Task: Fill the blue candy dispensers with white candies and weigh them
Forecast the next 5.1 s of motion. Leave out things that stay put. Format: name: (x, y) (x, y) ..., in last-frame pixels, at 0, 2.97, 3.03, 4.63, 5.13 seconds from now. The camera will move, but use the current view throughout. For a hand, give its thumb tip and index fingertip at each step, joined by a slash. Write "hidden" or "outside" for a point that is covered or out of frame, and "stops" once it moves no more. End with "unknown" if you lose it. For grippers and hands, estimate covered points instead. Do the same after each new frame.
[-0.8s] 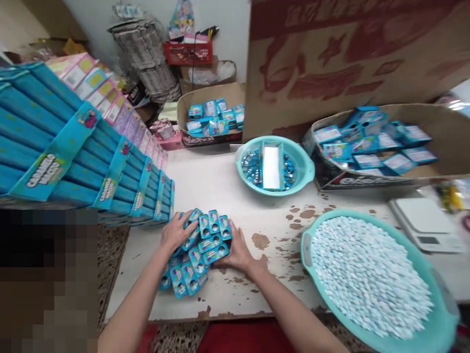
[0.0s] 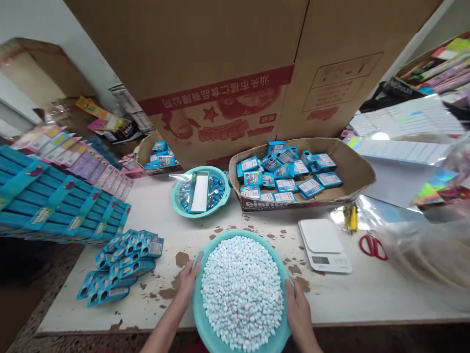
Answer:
teal basket of white candies: (242, 291) (229, 275) stops
left hand: (202, 260)/(200, 259) (229, 217)/(221, 204) (233, 231)/(221, 210) unknown
right hand: (286, 275)/(282, 274) (283, 253)/(279, 248) (288, 251)/(284, 243) unknown

